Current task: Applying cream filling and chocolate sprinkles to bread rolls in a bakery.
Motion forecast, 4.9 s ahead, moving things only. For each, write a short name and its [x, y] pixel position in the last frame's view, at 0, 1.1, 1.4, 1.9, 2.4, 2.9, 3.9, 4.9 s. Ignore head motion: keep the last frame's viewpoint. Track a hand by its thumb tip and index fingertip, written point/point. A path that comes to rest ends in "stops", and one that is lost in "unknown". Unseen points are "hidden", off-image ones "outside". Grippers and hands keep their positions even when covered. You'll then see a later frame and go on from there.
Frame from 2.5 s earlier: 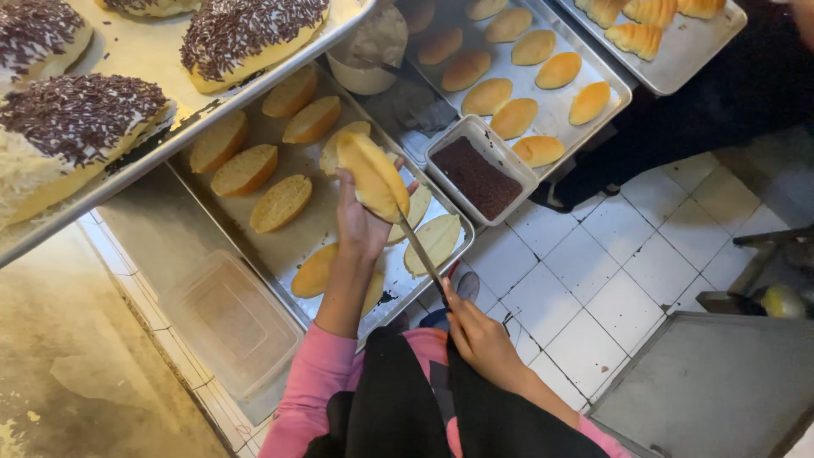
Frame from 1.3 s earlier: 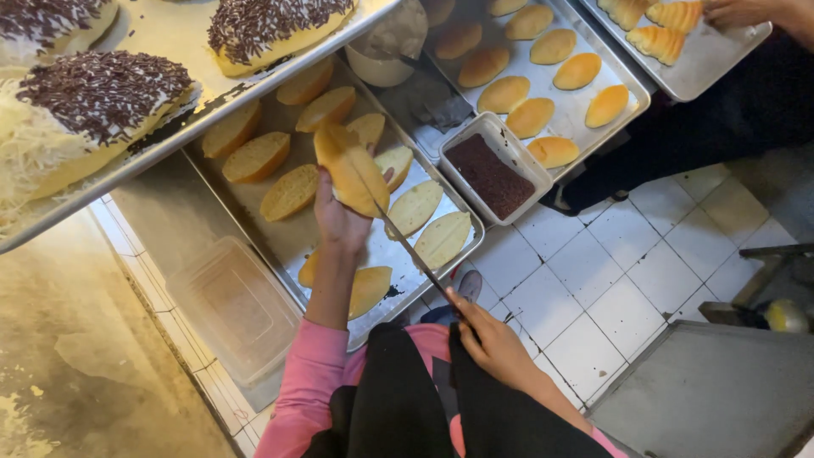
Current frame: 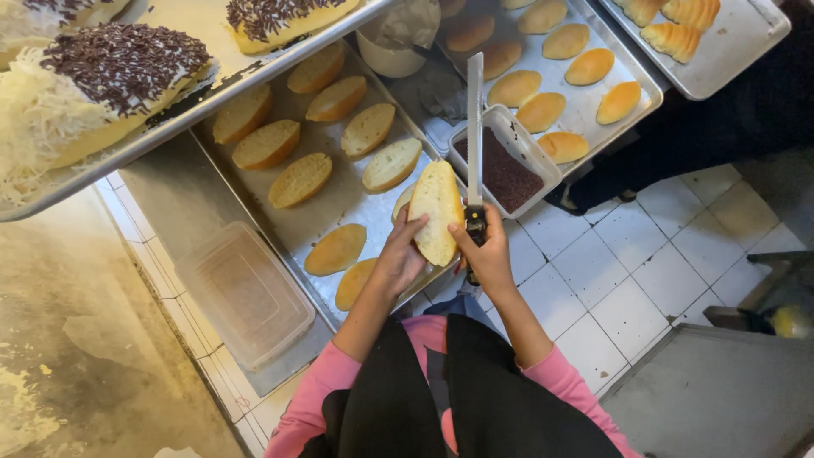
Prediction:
serrated bread knife with black handle: [474, 159] [421, 248] [438, 235] [428, 241] [423, 241] [406, 220] [423, 197] [432, 237]
oval golden bread roll: [436, 212] [321, 206] [320, 215] stops
oval golden bread roll: [336, 249] [336, 249] [336, 249] [336, 249] [343, 246] [373, 215] [419, 212] [411, 193]
left hand: [425, 216]/[425, 196] [306, 194]/[306, 188] [308, 209]/[311, 210] [332, 249]/[304, 247] [354, 264]/[337, 256] [394, 249]/[372, 209] [394, 225]/[402, 200] [375, 199]/[413, 186]
right hand: [454, 226]/[466, 209] [456, 299]/[453, 275] [465, 291]/[465, 268] [459, 291]/[458, 270] [454, 293]/[454, 270] [436, 294]/[434, 253] [456, 280]/[456, 236] [449, 312]/[456, 269]

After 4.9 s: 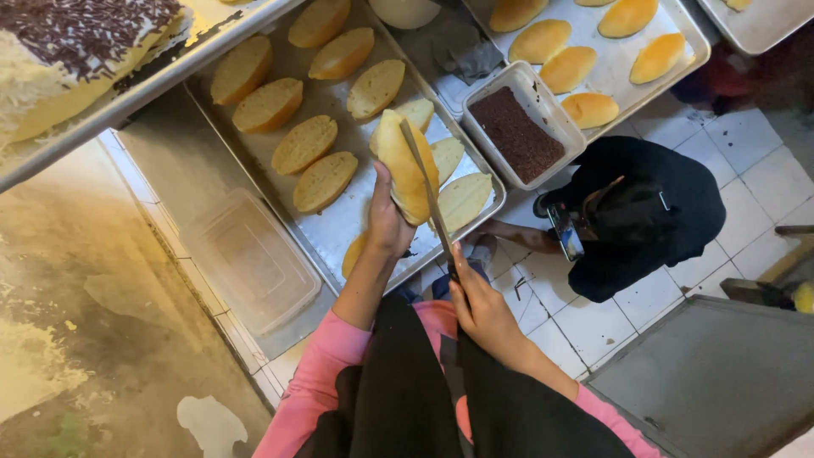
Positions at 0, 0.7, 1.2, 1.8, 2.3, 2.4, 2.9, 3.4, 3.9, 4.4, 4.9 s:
serrated bread knife with black handle: [435, 210] [416, 226] [410, 158] [443, 232] [443, 147] [453, 155] [461, 157] [451, 192] [455, 197] [451, 197] [422, 210]
oval golden bread roll: [407, 167] [375, 159] [398, 174] [322, 161] [403, 229] [405, 231] [420, 233] [353, 227] [308, 223] stops
oval golden bread roll: [352, 258] [352, 258] [352, 258] [352, 258] [352, 258] [352, 258] [352, 258] [352, 258] [352, 258] [377, 251] [360, 231]
left hand: [375, 168]/[416, 153] [342, 152]/[382, 127] [369, 165]/[412, 139] [300, 153]/[326, 127] [394, 201]/[414, 188] [399, 200]/[411, 188] [416, 210]/[417, 194] [350, 198]/[345, 195] [357, 221]/[335, 207] [376, 251]/[350, 236] [382, 236]/[362, 193]
right hand: [451, 288]/[459, 245] [436, 288]/[440, 246] [433, 244]/[437, 198] [460, 294]/[467, 273] [428, 225]/[445, 207] [436, 224]/[447, 204] [449, 222]/[455, 204] [447, 226]/[445, 211] [453, 230]/[449, 217] [453, 232]/[448, 219] [451, 262]/[444, 221]

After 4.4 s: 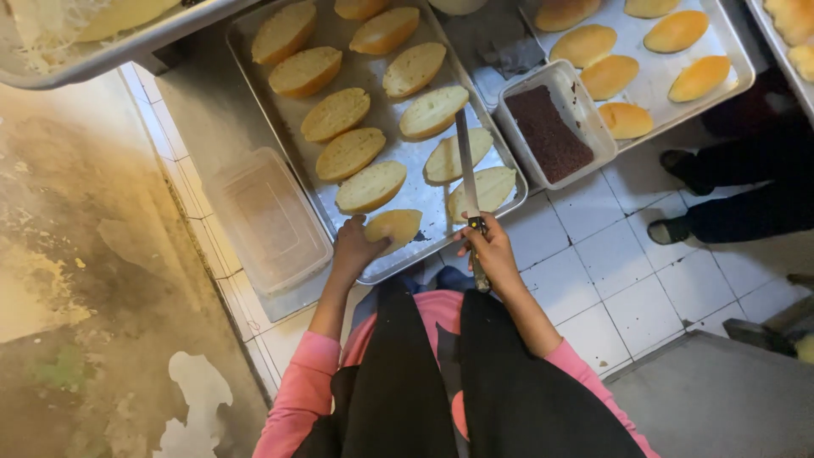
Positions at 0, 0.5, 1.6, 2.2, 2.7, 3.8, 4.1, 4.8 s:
serrated bread knife with black handle: [469, 193] [440, 198] [422, 205] [422, 186] [429, 149] [469, 178] [484, 122] [514, 130]
oval golden bread roll: [392, 230] [374, 230] [330, 177] [333, 144] [393, 142] [360, 114] [401, 133] [405, 143]
left hand: [388, 238]/[365, 220] [397, 219]/[383, 176] [344, 145]/[392, 126] [348, 120]/[392, 107] [371, 134]/[420, 118] [342, 130]/[382, 114] [393, 158]/[432, 154] [438, 188]/[432, 152]
right hand: [468, 228]/[464, 215] [463, 253]/[461, 212] [449, 276]/[449, 231] [444, 260]/[447, 215] [444, 231]/[452, 182] [463, 244]/[477, 236] [442, 198]/[468, 176] [476, 184]/[488, 186]

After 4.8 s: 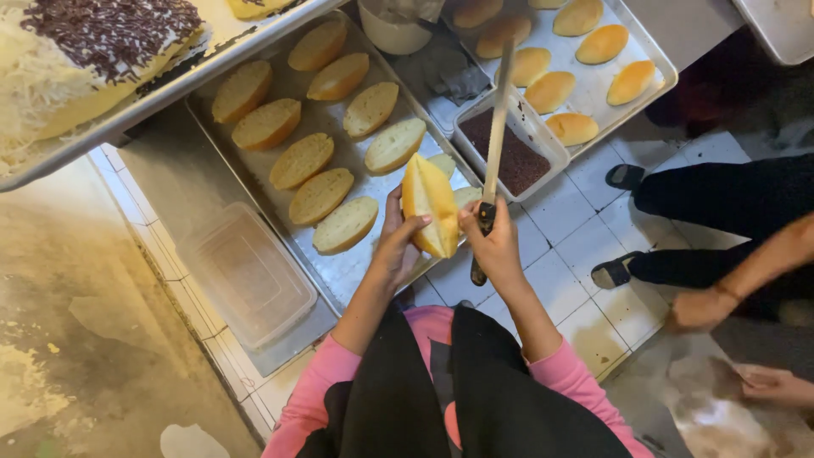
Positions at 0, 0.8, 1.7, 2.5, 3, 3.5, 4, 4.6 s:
serrated bread knife with black handle: [493, 159] [438, 214] [486, 270] [576, 219] [576, 221] [616, 193] [529, 178] [442, 250]
oval golden bread roll: [430, 206] [409, 210] [376, 163] [494, 244] [490, 245] [513, 214] [474, 194] [336, 157]
left hand: [427, 218]/[417, 184] [428, 226]/[412, 189] [399, 160]/[389, 136] [513, 241]/[512, 225] [503, 233]/[511, 224] [532, 198]/[540, 193] [489, 191]/[485, 177] [324, 160]/[335, 144]
right hand: [463, 212]/[475, 212] [445, 254]/[452, 242] [503, 324]/[509, 320] [537, 259]/[557, 259] [539, 258]/[558, 260] [563, 232]/[576, 230] [533, 225]/[537, 228] [475, 288]/[487, 288]

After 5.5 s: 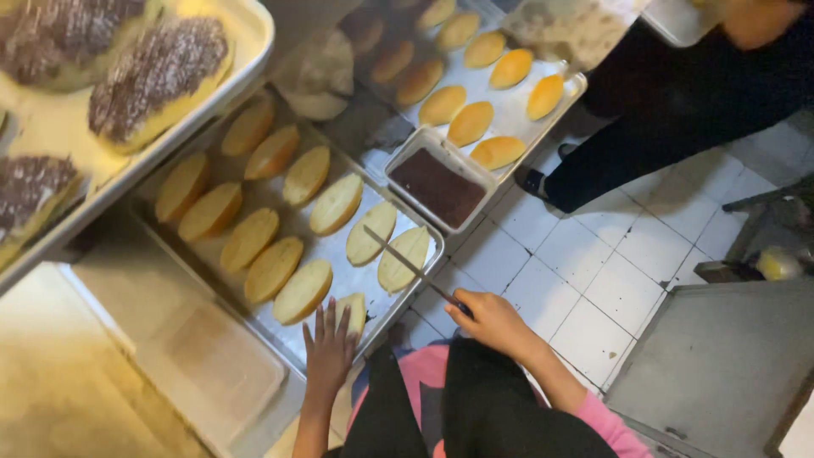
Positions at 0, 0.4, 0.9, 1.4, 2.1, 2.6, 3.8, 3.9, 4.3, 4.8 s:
serrated bread knife with black handle: [417, 271] [496, 255] [602, 209] [573, 127] [606, 152] [605, 141] hidden hidden hidden hidden
left hand: [355, 333]/[346, 306] [465, 291]/[467, 271] [629, 218]/[635, 217] [606, 174]/[601, 167] [562, 112]/[562, 114] [551, 67]/[554, 66] [564, 120]/[559, 121] [558, 112]/[548, 114] [500, 194]/[495, 196] [415, 305]/[408, 302]
right hand: [447, 309]/[461, 307] [506, 303]/[515, 306] [632, 265]/[636, 261] [603, 198]/[595, 190] [618, 182]/[617, 183] [630, 163]/[632, 161] [579, 98]/[576, 99] [576, 92]/[567, 89] [527, 148]/[519, 153] [491, 199]/[492, 210]

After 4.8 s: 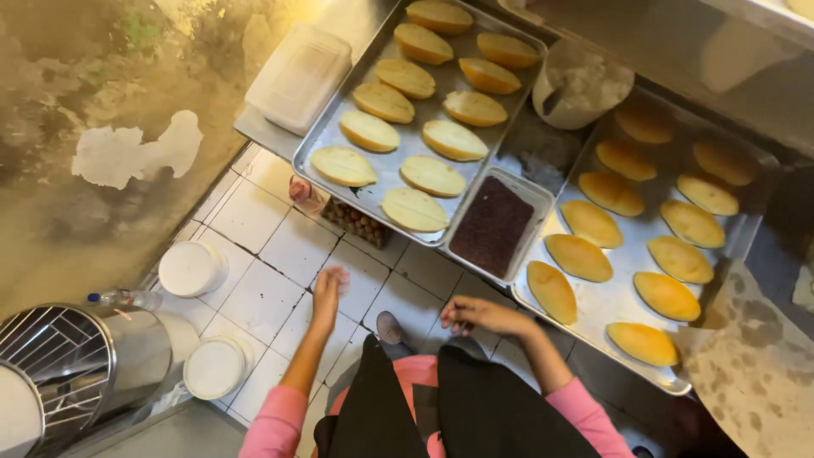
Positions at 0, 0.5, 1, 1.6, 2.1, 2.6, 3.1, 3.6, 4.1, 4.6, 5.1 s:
oval golden bread roll: [415, 210] [415, 210] [359, 239] [342, 194] [328, 168] [361, 150] [412, 120] [405, 124] [405, 134] [389, 133] [381, 131]
metal icing spatula with dark handle: [555, 97] [555, 97] [487, 78] [473, 71] [486, 98] [480, 109] [415, 142] [389, 143] [399, 133] [396, 147] [369, 174]
left hand: [336, 273]/[341, 268] [354, 205]/[342, 187] [334, 214]/[346, 201] [291, 170]/[324, 162] [270, 132]/[320, 130] [324, 103]/[354, 117] [368, 67]/[395, 73] [360, 58]/[395, 72] [364, 72]/[392, 89] [343, 69]/[377, 88] [335, 73]/[364, 83]
right hand: [452, 313]/[444, 319] [437, 97]/[479, 58] [477, 72]/[478, 80] [479, 71]/[474, 60] [479, 87]/[474, 95] [480, 117]/[472, 111] [387, 187]/[394, 187] [370, 185]/[389, 168] [384, 169]/[399, 146] [384, 181]/[395, 157] [371, 200]/[381, 174]

